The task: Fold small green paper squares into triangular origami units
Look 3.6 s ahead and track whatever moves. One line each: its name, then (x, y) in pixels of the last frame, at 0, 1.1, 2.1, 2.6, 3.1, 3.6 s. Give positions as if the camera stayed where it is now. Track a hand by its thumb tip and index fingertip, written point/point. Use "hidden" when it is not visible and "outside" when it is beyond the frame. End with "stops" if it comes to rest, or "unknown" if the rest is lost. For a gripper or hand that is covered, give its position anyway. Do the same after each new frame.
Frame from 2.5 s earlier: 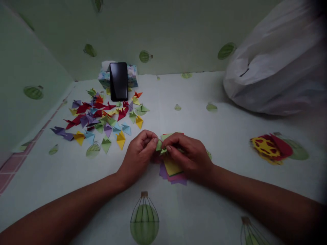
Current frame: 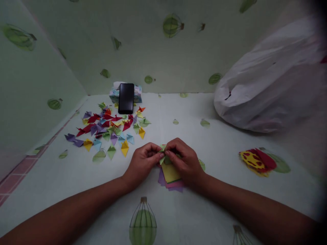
left hand: (168, 155)/(162, 153) (163, 153)/(158, 149) (160, 149)/(158, 151) (161, 150)/(159, 152) stops

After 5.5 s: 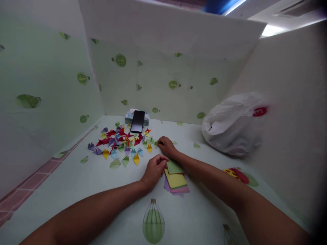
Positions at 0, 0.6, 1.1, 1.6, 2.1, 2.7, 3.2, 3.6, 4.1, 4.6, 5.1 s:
small green folded origami piece: hidden (157, 143) (157, 143) (156, 142) (166, 149) (165, 150) (165, 154) (165, 156) stops
left hand: (167, 162)/(168, 161) (166, 159)/(165, 157) (161, 155)/(161, 153) (163, 157)/(163, 156) (160, 153)/(159, 151) (163, 155)/(162, 154) stops

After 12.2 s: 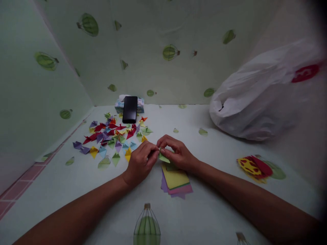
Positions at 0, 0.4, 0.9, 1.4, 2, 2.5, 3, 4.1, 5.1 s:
small green folded origami piece: (163, 157) (161, 155) (160, 156) (160, 156) (161, 152) (158, 151) (157, 153) (158, 151) (157, 150)
left hand: (157, 150)/(158, 153) (154, 148)/(156, 152) (156, 148)/(156, 154) (157, 149)/(156, 153) (159, 151)/(157, 150) (156, 149)/(156, 149) (154, 147)/(155, 148) (154, 148)/(153, 148) (152, 145)/(153, 144)

